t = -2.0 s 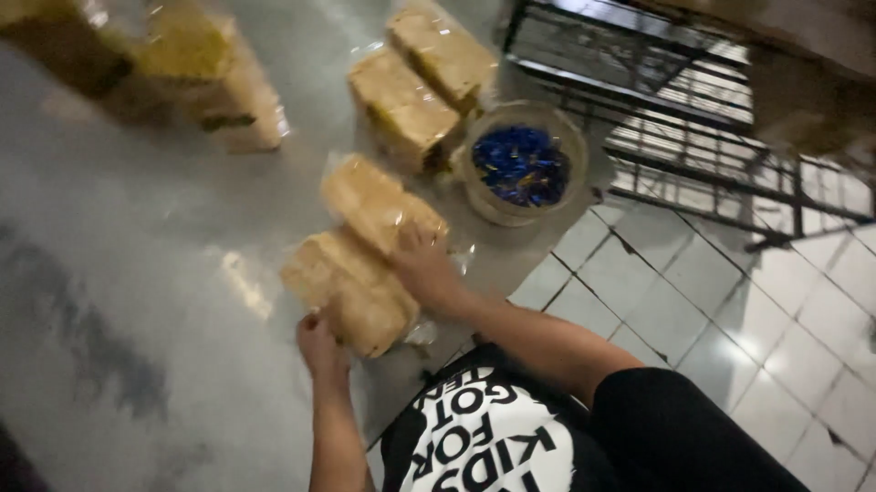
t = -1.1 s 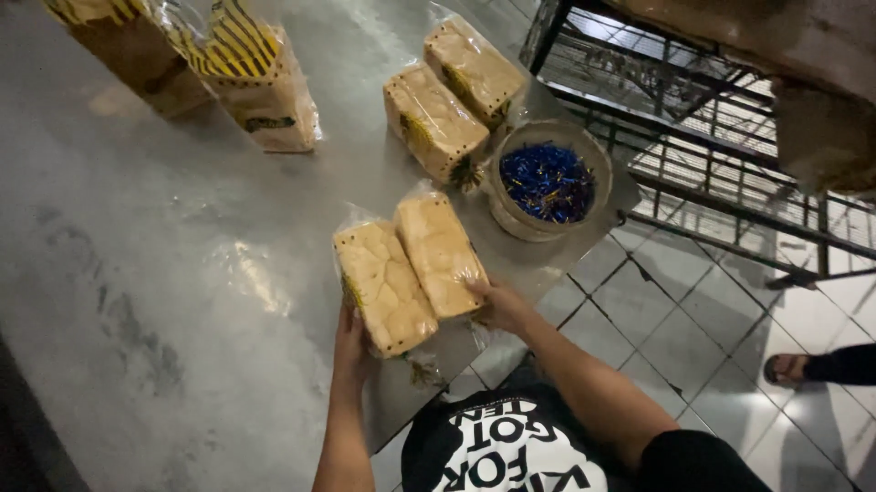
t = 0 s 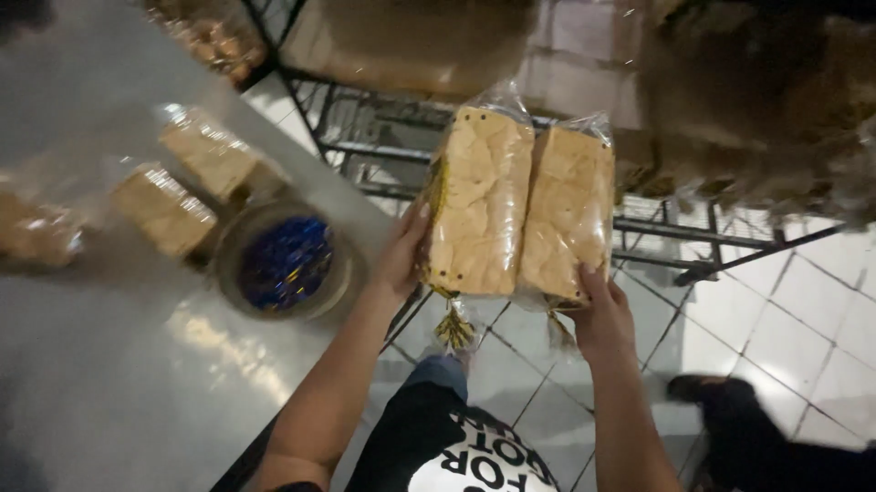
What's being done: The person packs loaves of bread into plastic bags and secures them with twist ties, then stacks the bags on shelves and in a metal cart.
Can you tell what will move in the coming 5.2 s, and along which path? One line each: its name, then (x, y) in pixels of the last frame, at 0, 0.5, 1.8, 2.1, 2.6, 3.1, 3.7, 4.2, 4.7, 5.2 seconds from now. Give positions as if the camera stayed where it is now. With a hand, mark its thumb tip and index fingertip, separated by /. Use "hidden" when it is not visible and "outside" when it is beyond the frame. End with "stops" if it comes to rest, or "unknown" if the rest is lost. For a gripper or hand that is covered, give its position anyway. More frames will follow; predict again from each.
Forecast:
bagged bread loaf with tied end: (479, 202) (572, 55) hidden hidden hidden hidden hidden hidden hidden hidden
bagged bread loaf with tied end: (568, 216) (665, 44) hidden hidden hidden hidden hidden hidden hidden hidden
bagged bread loaf with tied end: (164, 212) (164, 212) (164, 212) (164, 212) (164, 212) (164, 212) (179, 228) (95, 339) (73, 408) (123, 429)
bagged bread loaf with tied end: (216, 157) (216, 157) (216, 157) (216, 157) (216, 157) (216, 157) (196, 170) (130, 275) (160, 352) (157, 381)
left hand: (429, 202)/(428, 190) (527, 31)/(524, 45) (390, 332)/(398, 325) (278, 394)/(289, 382) (131, 458)/(146, 445) (143, 305)/(161, 301) (153, 266)/(166, 275) (89, 381)/(115, 378) (84, 447)/(72, 428) outside/(142, 476)
right hand: (583, 263)/(582, 264) (696, 74)/(680, 100) (521, 355)/(514, 356) (437, 381)/(437, 374) (286, 399)/(288, 386) (226, 158)/(237, 142) (195, 182)/(216, 174) (115, 291)/(152, 271) (177, 360)/(207, 337) (170, 401)/(197, 376)

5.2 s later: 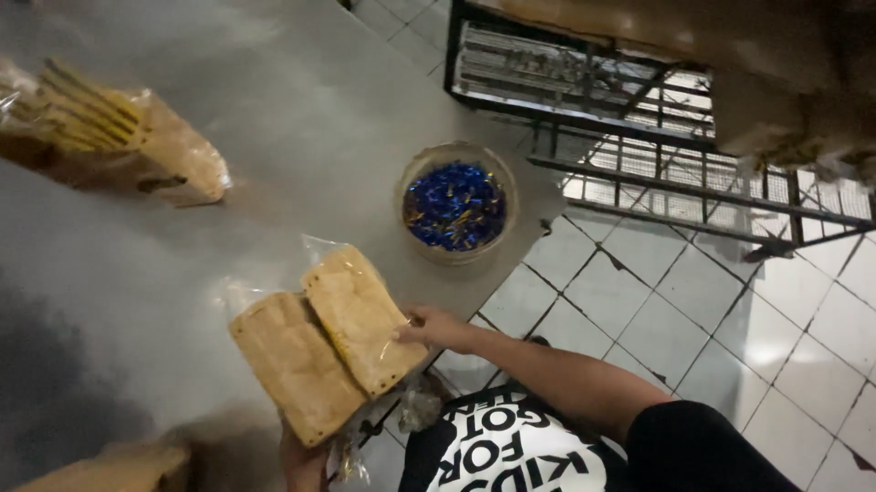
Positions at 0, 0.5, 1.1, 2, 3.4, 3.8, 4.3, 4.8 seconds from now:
bagged bread loaf with tied end: (294, 365) (490, 300) (800, 197) outside outside outside hidden hidden
bagged bread loaf with tied end: (363, 318) (612, 233) outside outside outside outside hidden hidden
right hand: (387, 337)/(384, 318) (648, 281)/(611, 243) outside outside outside outside (752, 286)/(742, 286) (697, 283)/(697, 288)

